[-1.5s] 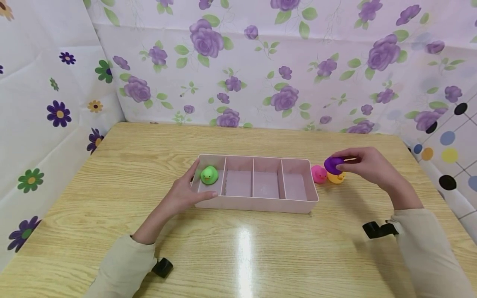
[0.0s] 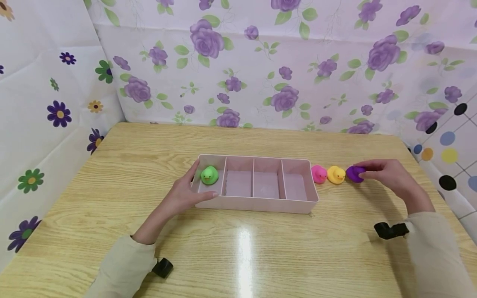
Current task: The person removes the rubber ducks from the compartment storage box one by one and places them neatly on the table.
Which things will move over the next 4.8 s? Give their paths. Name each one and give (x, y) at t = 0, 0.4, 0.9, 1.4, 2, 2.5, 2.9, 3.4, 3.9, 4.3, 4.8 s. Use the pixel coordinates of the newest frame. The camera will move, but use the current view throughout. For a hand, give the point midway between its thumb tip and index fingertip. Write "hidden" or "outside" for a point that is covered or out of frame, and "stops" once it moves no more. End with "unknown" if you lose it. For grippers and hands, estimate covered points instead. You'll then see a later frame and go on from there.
right hand: (350, 169) (350, 172) (351, 167) (346, 158) (325, 158) (304, 160) (287, 159) (268, 157) (253, 158) (239, 159) (221, 159)

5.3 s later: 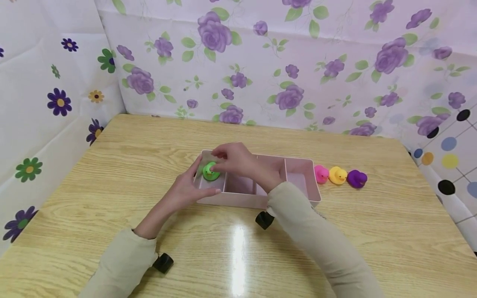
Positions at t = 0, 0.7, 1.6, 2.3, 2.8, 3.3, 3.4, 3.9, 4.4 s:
green rubber duck: (211, 171) (209, 172) (208, 172) (210, 168) (220, 161) (236, 160) (239, 161) (254, 163) (268, 162)
right hand: (210, 161) (205, 171) (202, 172) (204, 165) (215, 158) (229, 157) (232, 158) (248, 161) (262, 159)

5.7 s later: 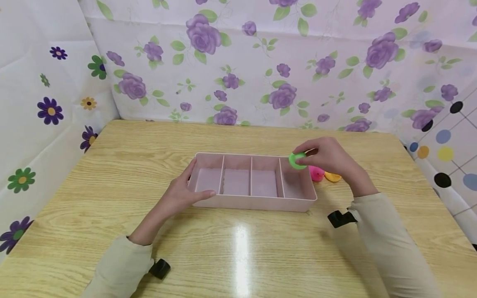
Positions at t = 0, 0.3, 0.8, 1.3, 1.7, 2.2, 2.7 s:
green rubber duck: (298, 161) (306, 160) (322, 158) (341, 157) (355, 160) (369, 165) (373, 171)
right hand: (291, 158) (298, 157) (313, 154) (332, 154) (347, 155) (361, 159) (365, 165)

